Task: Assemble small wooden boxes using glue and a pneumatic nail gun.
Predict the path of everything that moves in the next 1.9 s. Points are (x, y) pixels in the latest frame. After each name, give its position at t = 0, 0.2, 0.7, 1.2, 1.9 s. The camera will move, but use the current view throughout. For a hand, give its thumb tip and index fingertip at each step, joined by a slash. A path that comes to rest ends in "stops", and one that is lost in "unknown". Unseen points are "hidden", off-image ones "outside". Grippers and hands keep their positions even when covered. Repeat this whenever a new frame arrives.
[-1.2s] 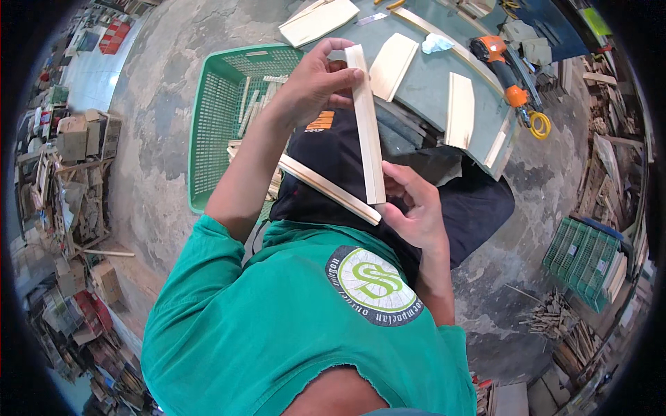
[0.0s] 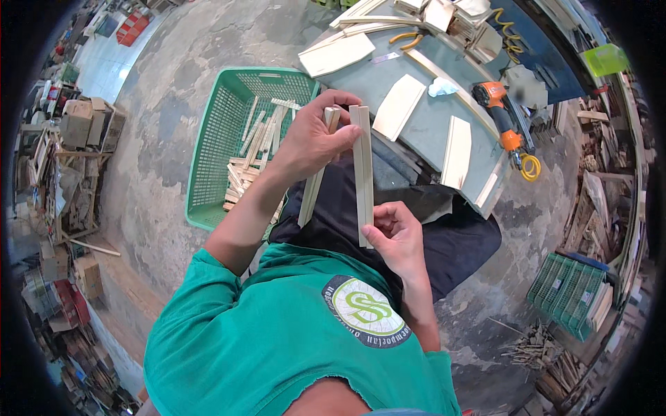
pale wooden strip: (315, 172) (322, 172) (337, 164) (337, 157) (340, 179)
pale wooden strip: (363, 177) (371, 178) (384, 174) (387, 167) (377, 183)
left hand: (364, 132)/(360, 106) (374, 132)/(371, 108) (389, 118)/(384, 101) (389, 108)/(381, 92) (382, 139)/(379, 121)
right hand: (366, 226)/(374, 215) (370, 228)/(378, 215) (379, 220)/(389, 204) (386, 239)/(394, 202) (374, 227)/(384, 219)

